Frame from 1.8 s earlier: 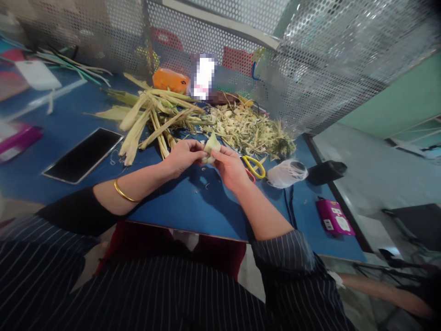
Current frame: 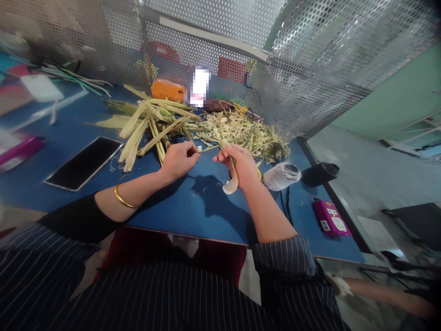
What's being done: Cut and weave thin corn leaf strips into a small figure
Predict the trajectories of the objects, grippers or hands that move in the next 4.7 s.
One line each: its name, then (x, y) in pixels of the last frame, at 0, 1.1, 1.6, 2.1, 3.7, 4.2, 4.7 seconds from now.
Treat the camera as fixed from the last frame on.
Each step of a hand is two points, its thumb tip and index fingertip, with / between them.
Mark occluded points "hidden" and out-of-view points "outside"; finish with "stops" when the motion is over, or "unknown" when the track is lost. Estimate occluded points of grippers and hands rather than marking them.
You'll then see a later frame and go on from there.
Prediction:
small pale green corn leaf: (232, 167) (221, 150) (201, 153) (192, 164) (212, 157) (205, 164) (203, 165)
broad cream corn husk: (133, 121) (133, 121) (133, 121) (133, 121) (133, 121) (134, 115) (131, 84)
left hand: (200, 156)/(198, 160) (208, 155)/(206, 155) (194, 135)/(198, 144) (175, 122)/(175, 135) (125, 120)/(123, 117) (132, 128)/(123, 124) (133, 105)/(132, 105)
right hand: (225, 145)/(226, 158) (220, 149)/(216, 156) (207, 163)/(204, 168) (201, 169)/(199, 177) (224, 173)/(225, 175) (218, 176)/(221, 178) (215, 175)/(219, 176)

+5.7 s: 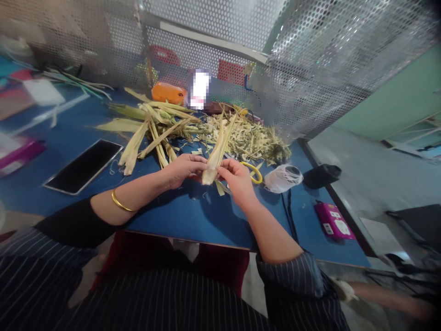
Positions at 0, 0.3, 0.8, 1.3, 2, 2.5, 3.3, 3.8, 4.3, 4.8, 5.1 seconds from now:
broad cream corn husk: (216, 154) (209, 158) (209, 162) (212, 166) (237, 151) (209, 159) (163, 129) (187, 162) (196, 180) stops
thin cream corn leaf strip: hidden hidden hidden hidden (180, 189) (184, 185) (168, 158) (182, 161) (199, 165) (205, 160) (204, 163)
left hand: (212, 167)/(212, 168) (214, 164)/(208, 162) (208, 156)/(206, 158) (202, 147)/(202, 153) (212, 161)/(209, 167) (212, 162)/(206, 167) (171, 125)/(163, 128) (178, 135)/(178, 145) (202, 140)/(209, 148) (207, 151)/(208, 160) (201, 148)/(204, 155)
right hand: (216, 168)/(217, 169) (212, 175)/(213, 176) (215, 172)/(215, 174) (216, 168)/(217, 176) (233, 157)/(232, 165) (209, 171)/(212, 174) (221, 163)/(221, 166) (199, 177)/(196, 176) (199, 176)/(199, 180) (210, 172)/(211, 181) (208, 174)/(209, 185)

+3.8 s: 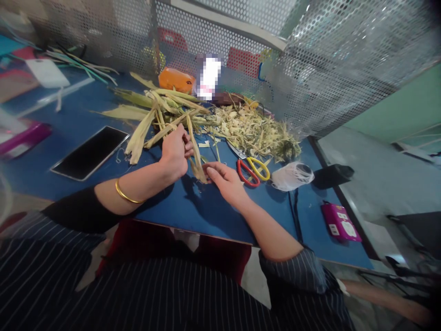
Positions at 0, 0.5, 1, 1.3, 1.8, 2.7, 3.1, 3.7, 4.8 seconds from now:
red and yellow scissors: (249, 168) (249, 168) (249, 168) (249, 168) (249, 168) (244, 163) (245, 163) (254, 158) (244, 159)
broad cream corn husk: (195, 154) (205, 173) stops
thin cream corn leaf strip: (190, 153) (208, 157) (215, 153) (212, 156) (227, 145) (238, 142) (237, 137) (231, 123) (237, 128)
left hand: (188, 125)/(187, 136) (214, 131)/(220, 141) (218, 144)/(218, 153) (211, 140)/(213, 148) (216, 135)/(211, 150) (232, 143)/(222, 154) (234, 134)/(230, 144) (230, 121)/(228, 128) (241, 127)/(238, 130)
right hand: (208, 170)/(203, 169) (208, 169)/(207, 174) (219, 165)/(219, 175) (216, 168)/(217, 179) (236, 155)/(234, 167) (251, 173)/(252, 163) (250, 171)/(250, 157) (243, 159)/(249, 146) (240, 160)/(247, 155)

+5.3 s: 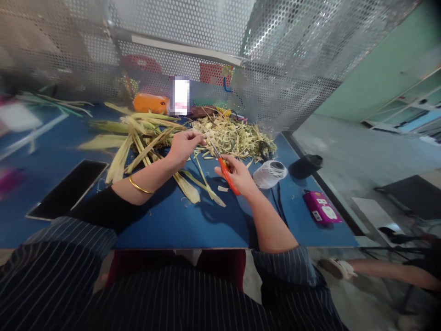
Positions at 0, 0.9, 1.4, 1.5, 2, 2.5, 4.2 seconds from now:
red and yellow scissors: (225, 168) (223, 168) (216, 174) stops
thin cream corn leaf strip: (207, 139) (210, 136) (220, 162) (220, 164) (205, 183) (205, 173) (206, 172)
narrow tan corn husk: (148, 148) (148, 148) (148, 148) (148, 148) (148, 148) hidden (130, 142)
left hand: (206, 136)/(205, 142) (216, 138)/(214, 139) (217, 164)/(219, 167) (215, 167)/(218, 169) (198, 181)/(198, 186) (148, 153)/(150, 158) (134, 154)/(135, 158)
right hand: (215, 170)/(217, 161) (226, 171)/(231, 162) (218, 167)/(215, 161) (215, 170)/(214, 167) (213, 183)/(214, 190) (227, 181)/(229, 186) (209, 179)/(212, 179)

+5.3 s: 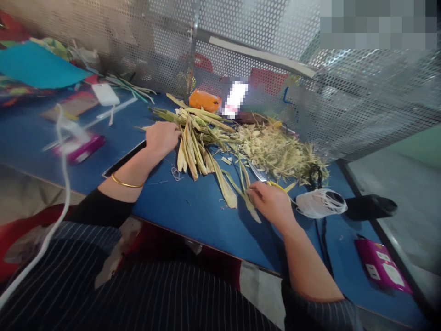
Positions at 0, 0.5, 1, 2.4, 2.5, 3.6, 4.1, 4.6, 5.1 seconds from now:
large yellow-green corn husk: (168, 116) (171, 116) (181, 72) (229, 165) (229, 166) (234, 160) (255, 154) (262, 154) (213, 136)
left hand: (181, 133)/(182, 137) (196, 120)/(198, 122) (192, 66)/(185, 55) (230, 173)/(229, 168) (230, 172)/(229, 169) (227, 162)/(220, 167) (208, 138)/(203, 145) (181, 114)/(180, 122) (215, 143)/(209, 149)
right hand: (250, 191)/(250, 191) (250, 190)/(251, 190) (251, 189)/(251, 189) (239, 170)/(240, 176) (239, 170)/(240, 175) (249, 170)/(248, 175) (270, 167)/(268, 170) (267, 166)/(265, 169) (219, 154)/(215, 157)

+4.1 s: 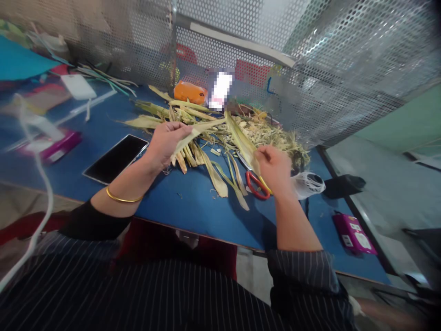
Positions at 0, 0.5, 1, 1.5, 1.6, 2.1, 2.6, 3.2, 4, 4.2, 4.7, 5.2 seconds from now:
large yellow-green corn husk: (242, 143) (248, 143) (197, 126) (212, 144) (206, 147) (207, 154) (201, 146) (203, 139) (202, 139) (200, 138) (198, 137) (191, 127)
left hand: (194, 129)/(190, 135) (164, 105)/(164, 114) (201, 132)/(196, 139) (216, 155)/(210, 160) (215, 152)/(210, 156) (197, 126)/(201, 140) (217, 152)/(214, 155) (217, 160)/(214, 160) (216, 155)/(212, 156) (215, 154)/(211, 155) (215, 153)/(208, 161) (214, 149)/(207, 157)
right hand: (256, 155)/(255, 158) (253, 154)/(251, 157) (206, 144)/(203, 148) (212, 165)/(214, 169) (210, 169)/(214, 176) (217, 163)/(220, 170) (223, 158)/(218, 167) (220, 164)/(223, 171) (221, 162)/(226, 164) (223, 163)/(227, 161) (221, 166)/(218, 168) (237, 155)/(228, 156)

